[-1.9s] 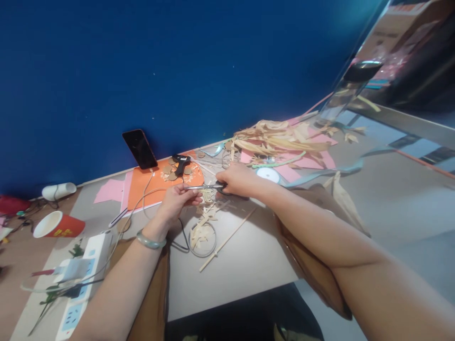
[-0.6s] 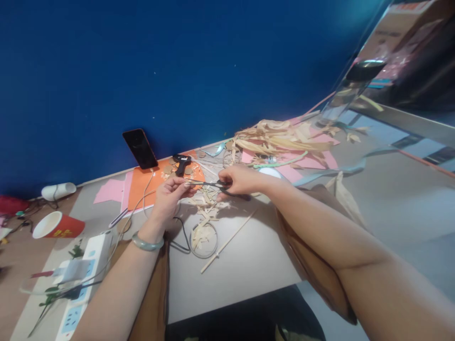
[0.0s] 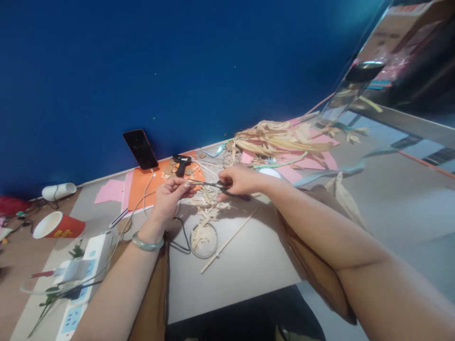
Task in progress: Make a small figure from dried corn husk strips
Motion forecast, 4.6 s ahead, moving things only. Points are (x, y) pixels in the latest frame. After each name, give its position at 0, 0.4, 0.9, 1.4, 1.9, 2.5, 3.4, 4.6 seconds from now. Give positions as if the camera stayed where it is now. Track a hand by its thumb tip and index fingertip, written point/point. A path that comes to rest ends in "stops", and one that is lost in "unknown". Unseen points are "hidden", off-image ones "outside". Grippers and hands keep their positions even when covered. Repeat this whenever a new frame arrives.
right hand: (218, 200)/(231, 185) (218, 200)/(232, 186) (217, 198)/(232, 185) (218, 194)/(231, 185) (218, 191)/(227, 184) (219, 187)/(226, 180) (221, 188)/(226, 181) (224, 185)/(226, 180)

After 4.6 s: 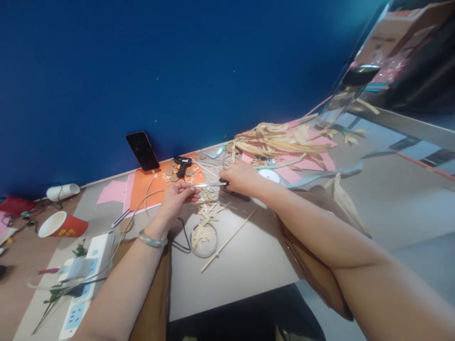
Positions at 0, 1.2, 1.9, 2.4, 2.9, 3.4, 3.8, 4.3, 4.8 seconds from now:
black-handled scissors: (214, 185) (215, 181) (222, 164) (227, 166) (227, 169) (227, 172) (225, 177) (229, 175) (229, 175)
left hand: (196, 188)/(193, 188) (197, 188)/(195, 190) (194, 185)/(191, 189) (195, 185)/(194, 189) (198, 188)/(199, 189) (199, 194)/(199, 191) (197, 200)/(204, 191) (199, 201)/(208, 194) (197, 200)/(205, 197)
right hand: (224, 186)/(226, 181) (220, 185)/(226, 179) (225, 175)/(233, 161) (233, 173)/(239, 166) (238, 171)/(238, 168) (241, 171)/(237, 168) (239, 177)/(237, 172) (206, 192)/(213, 191) (213, 190)/(214, 191)

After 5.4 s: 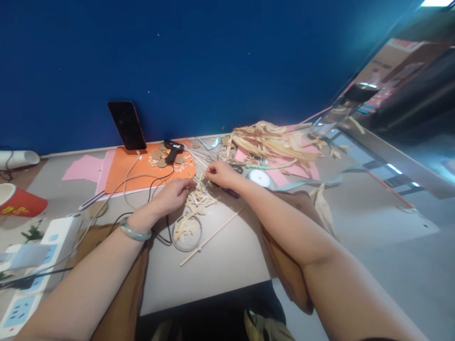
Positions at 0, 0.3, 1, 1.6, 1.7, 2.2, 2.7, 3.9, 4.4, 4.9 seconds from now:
small corn husk piece: (194, 184) (191, 180) (193, 179) (193, 178) (193, 179) (190, 175) stops
left hand: (187, 190)/(197, 186) (187, 187)/(191, 182) (193, 182)/(193, 182) (195, 182)/(192, 183) (195, 182)/(193, 184) (189, 174)/(185, 176) (193, 178)/(191, 181) (195, 182)/(194, 182) (192, 177)/(191, 182) (190, 175)/(183, 180)
right hand: (207, 174)/(208, 178) (207, 175)/(207, 177) (195, 180)/(197, 181) (196, 177)/(199, 178) (196, 175)/(199, 177) (195, 172)/(197, 175) (191, 180)/(193, 182) (194, 175)/(197, 179) stops

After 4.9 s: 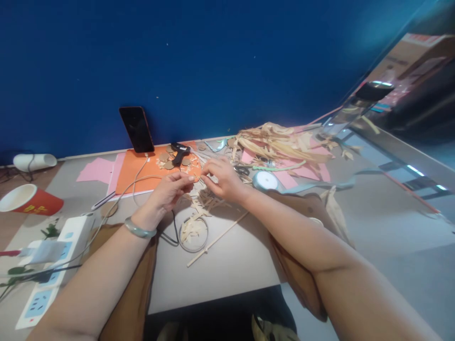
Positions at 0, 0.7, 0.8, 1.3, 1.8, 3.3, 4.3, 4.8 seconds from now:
left hand: (197, 177)/(191, 182) (201, 184)/(199, 186) (201, 184)/(200, 186) (202, 185)/(199, 187) (202, 185)/(200, 183) (203, 190)/(197, 188) (201, 188)/(196, 188) (194, 178)/(189, 181)
right hand: (202, 176)/(204, 179) (198, 181)/(202, 184) (198, 180)/(202, 183) (200, 179)/(204, 181) (202, 178)/(205, 181) (201, 181)/(205, 184) (200, 178)/(206, 183) (202, 219)/(197, 219)

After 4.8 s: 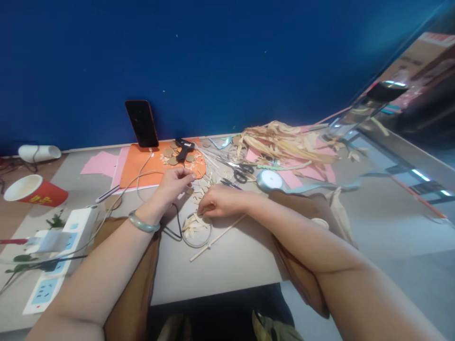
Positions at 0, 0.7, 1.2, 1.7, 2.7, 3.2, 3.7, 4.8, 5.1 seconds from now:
thin wooden stick: (218, 238) (218, 238) (218, 238) (218, 247) (223, 242) stops
left hand: (200, 174)/(194, 177) (199, 175)/(193, 177) (199, 174)/(193, 177) (199, 175)/(193, 177) (205, 182)/(200, 184) (207, 182)/(199, 183) (202, 173)/(203, 175) (203, 178)/(201, 181) (204, 179)/(203, 182)
right hand: (206, 215)/(201, 216) (205, 217)/(200, 221) (198, 216)/(196, 216) (202, 219)/(196, 222) (201, 177)/(202, 175) (202, 175)/(207, 177) (204, 171)/(208, 175) (200, 179)/(202, 183) (202, 174)/(205, 177)

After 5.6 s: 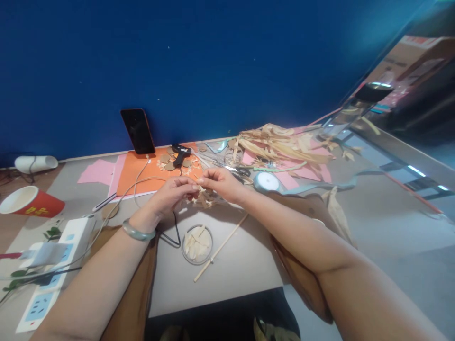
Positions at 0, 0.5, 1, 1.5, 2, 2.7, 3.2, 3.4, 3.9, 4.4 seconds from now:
small corn husk piece: (198, 184) (198, 179) (197, 178) (200, 179) (197, 178) (196, 180) (197, 179) (197, 179) (199, 179) (190, 174)
left hand: (201, 187)/(197, 190) (198, 179)/(196, 184) (198, 180)/(196, 178) (196, 181)/(201, 179) (196, 180)/(194, 179) (197, 178)/(194, 182) (199, 180)/(195, 183) (200, 180)/(194, 182) (201, 180)/(194, 184) (192, 175)/(190, 179)
right hand: (196, 180)/(203, 185) (199, 177)/(202, 179) (198, 178)/(200, 182) (198, 180)/(200, 183) (197, 181)/(198, 181) (198, 180)/(200, 183) (198, 180)/(200, 183) (199, 181)/(200, 184) (201, 179)/(203, 181) (205, 173)/(207, 174)

